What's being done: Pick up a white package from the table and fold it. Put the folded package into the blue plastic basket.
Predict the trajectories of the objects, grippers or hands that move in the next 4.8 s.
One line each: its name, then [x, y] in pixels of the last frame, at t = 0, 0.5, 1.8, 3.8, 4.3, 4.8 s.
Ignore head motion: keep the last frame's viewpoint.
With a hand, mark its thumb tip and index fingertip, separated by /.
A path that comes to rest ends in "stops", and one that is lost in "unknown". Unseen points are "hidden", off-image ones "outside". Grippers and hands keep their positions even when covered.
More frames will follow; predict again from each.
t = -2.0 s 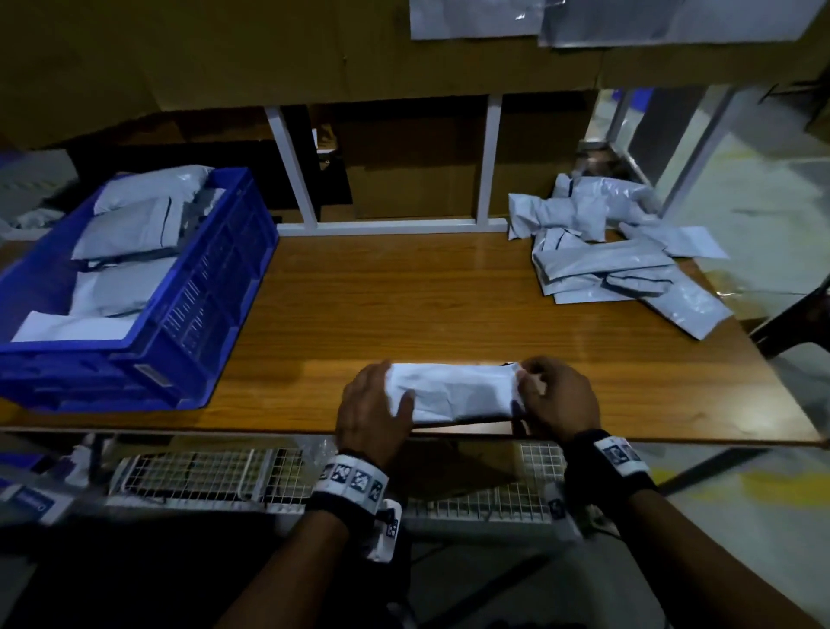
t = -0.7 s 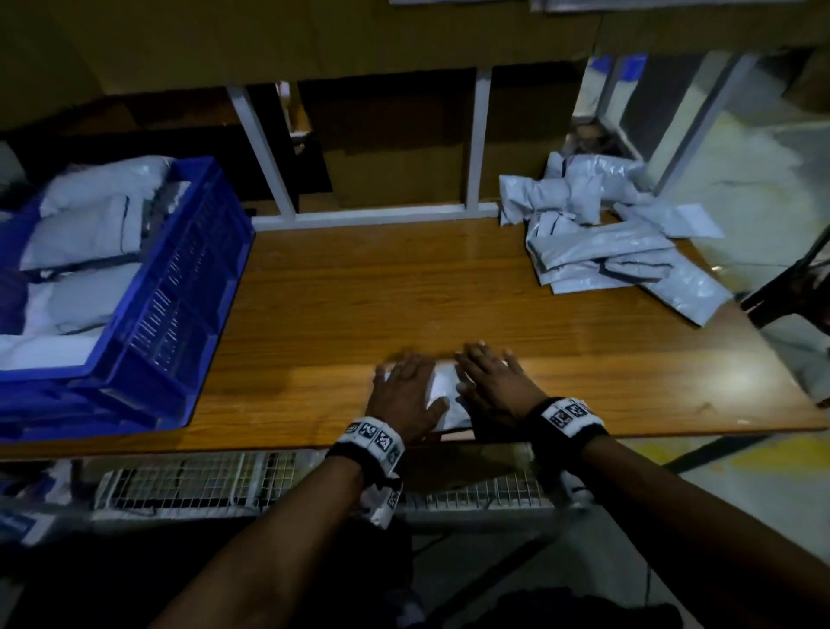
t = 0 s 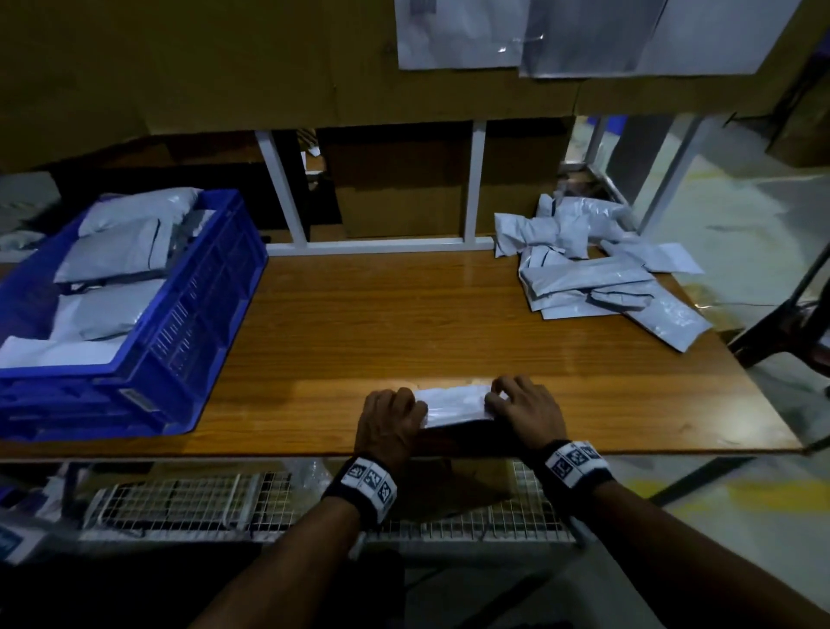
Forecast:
white plastic package: [454, 405] [455, 409] [455, 416] [70, 303] [73, 305] [88, 308]
left hand: [418, 432]/[418, 420] [451, 408]/[448, 383] [414, 396]/[373, 408] [30, 301]/[30, 282] [32, 301]/[40, 283] [50, 236]/[53, 227]
right hand: [500, 443]/[497, 417] [459, 397]/[457, 378] [504, 388]/[520, 401] [144, 280]/[143, 276] [149, 274]/[159, 267] [141, 242]/[156, 236]

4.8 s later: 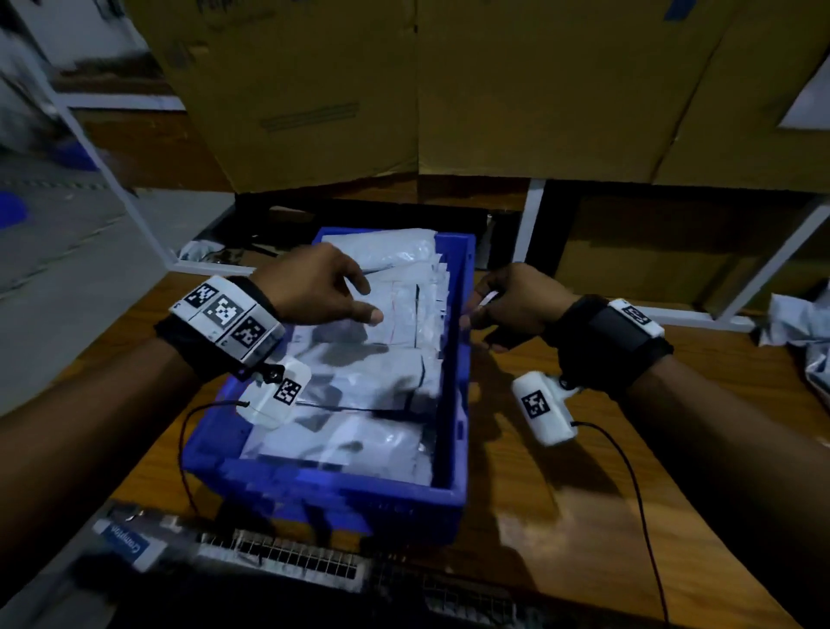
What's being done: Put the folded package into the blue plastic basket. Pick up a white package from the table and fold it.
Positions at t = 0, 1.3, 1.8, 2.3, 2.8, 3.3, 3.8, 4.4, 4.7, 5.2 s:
white plastic package: hidden outside outside outside [718, 556] [724, 568] [702, 552] stops
left hand: [391, 315]/[374, 295] outside outside [754, 532]/[714, 505] [654, 546]/[616, 517] [677, 535]/[642, 493] [689, 553]/[648, 498] stops
right hand: [470, 324]/[480, 316] outside outside outside [783, 586]/[794, 567] [764, 555]/[752, 528] [707, 550]/[698, 501] stops

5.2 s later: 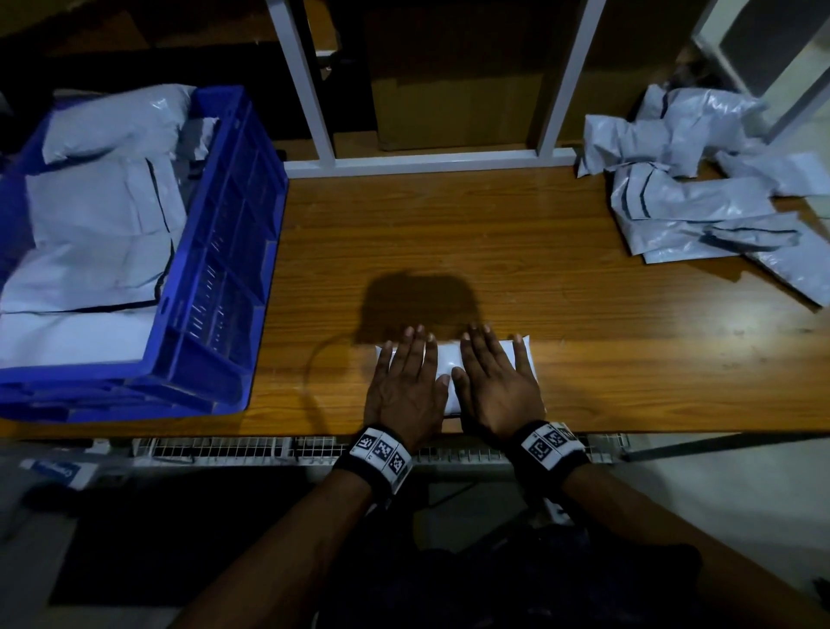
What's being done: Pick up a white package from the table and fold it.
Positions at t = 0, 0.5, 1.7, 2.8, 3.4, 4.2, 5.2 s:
white plastic package: [453, 375] [454, 376] [453, 374] [464, 381] [466, 381] [466, 381] [466, 345]
left hand: [445, 377]/[428, 338] [443, 376]/[428, 336] [443, 372]/[428, 334] [461, 384]/[449, 345] [461, 387]/[446, 354] [462, 383]/[451, 347] [441, 356]/[451, 335]
right hand: [461, 371]/[469, 337] [460, 371]/[469, 337] [453, 371]/[459, 343] [474, 377]/[477, 343] [472, 380]/[475, 345] [473, 381]/[475, 347] [494, 361]/[493, 353]

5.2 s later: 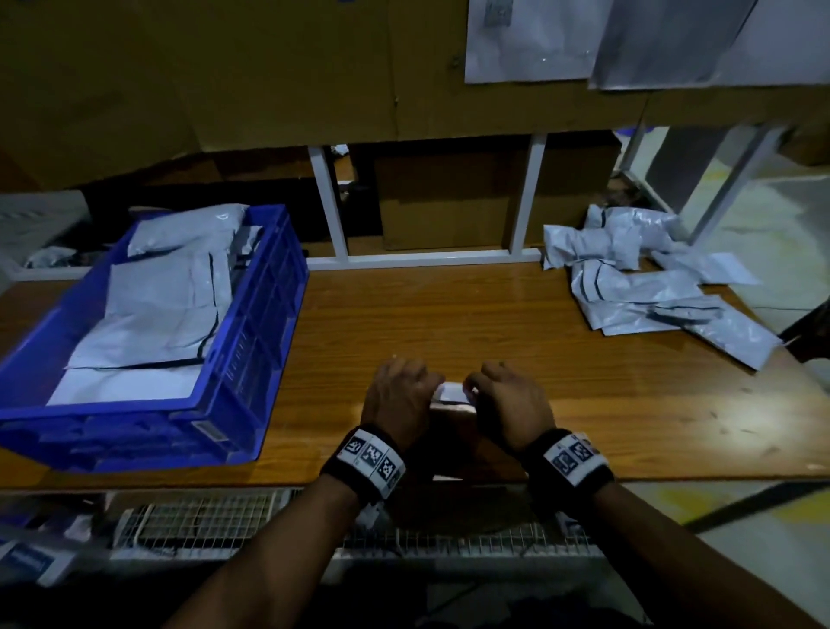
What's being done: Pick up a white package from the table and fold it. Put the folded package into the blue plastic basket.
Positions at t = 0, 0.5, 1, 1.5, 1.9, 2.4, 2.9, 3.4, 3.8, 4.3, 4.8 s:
white plastic package: [451, 394] [452, 435] [459, 445] [456, 436] [453, 435] [389, 409] [159, 340] [157, 373] [155, 380] [147, 376] [147, 375]
left hand: [431, 404]/[439, 387] [467, 430]/[450, 394] [453, 429]/[438, 396] [458, 426]/[438, 397] [413, 421]/[367, 417] [305, 407]/[291, 398] [12, 337]/[5, 325] [19, 345]/[16, 328] [23, 341]/[25, 328] [39, 333]/[35, 327] [318, 314]/[318, 308]
right hand: [475, 408]/[474, 401] [474, 430]/[472, 410] [465, 437]/[461, 410] [464, 430]/[465, 400] [504, 431]/[524, 427] [455, 409]/[460, 406] [178, 332]/[208, 291] [156, 357]/[174, 331] [151, 373]/[183, 354] [160, 341]/[188, 344] [386, 325]/[394, 326]

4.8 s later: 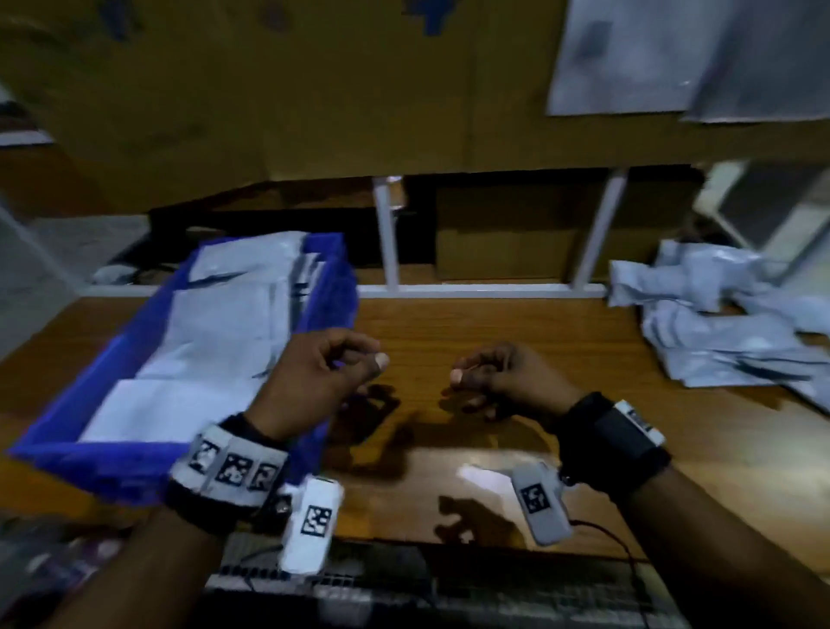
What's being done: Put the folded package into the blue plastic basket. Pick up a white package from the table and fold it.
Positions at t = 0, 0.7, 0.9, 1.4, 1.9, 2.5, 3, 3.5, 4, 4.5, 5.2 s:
white plastic package with black stripe: [720, 332] [720, 332] [722, 329] [725, 333] [717, 326] [618, 448] [556, 463] [547, 467] [549, 470] [546, 483] [543, 486]
left hand: [395, 364]/[392, 356] [671, 324]/[664, 320] [688, 312]/[673, 309] [682, 320]/[669, 317] [662, 340]/[648, 332] [565, 442]/[562, 435] [571, 471]/[566, 450] [575, 482]/[558, 434] [574, 483]/[554, 437] [547, 492]/[530, 442] [543, 497]/[516, 450]
right hand: [464, 377]/[468, 376] [759, 334]/[770, 341] [772, 324]/[792, 331] [759, 323]/[799, 321] [794, 300]/[800, 304] [674, 457]/[702, 477] [597, 451]/[596, 435] [583, 462]/[580, 428] [582, 466]/[573, 431] [572, 478]/[564, 443] [567, 475]/[565, 436]

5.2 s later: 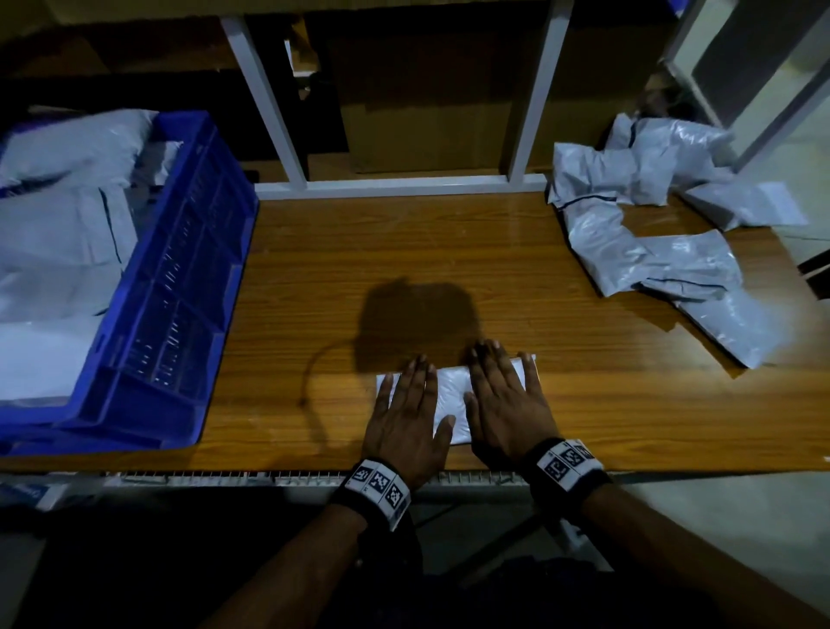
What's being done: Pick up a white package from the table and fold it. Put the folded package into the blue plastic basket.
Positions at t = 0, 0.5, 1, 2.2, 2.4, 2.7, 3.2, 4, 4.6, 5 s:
white plastic package with black stripe: [454, 402] [457, 403] [484, 420] outside outside outside outside outside hidden hidden
left hand: [448, 417]/[427, 370] [450, 416]/[428, 369] [483, 371]/[469, 334] outside outside outside outside outside [527, 326]/[519, 333] [627, 251]/[600, 249]
right hand: [472, 395]/[477, 354] [471, 395]/[478, 354] [522, 403]/[538, 399] [105, 296]/[131, 277] [64, 269]/[93, 248] [72, 254]/[68, 251] [95, 257]/[99, 243] [135, 265]/[146, 240] [595, 328]/[600, 326] [678, 273]/[683, 274]

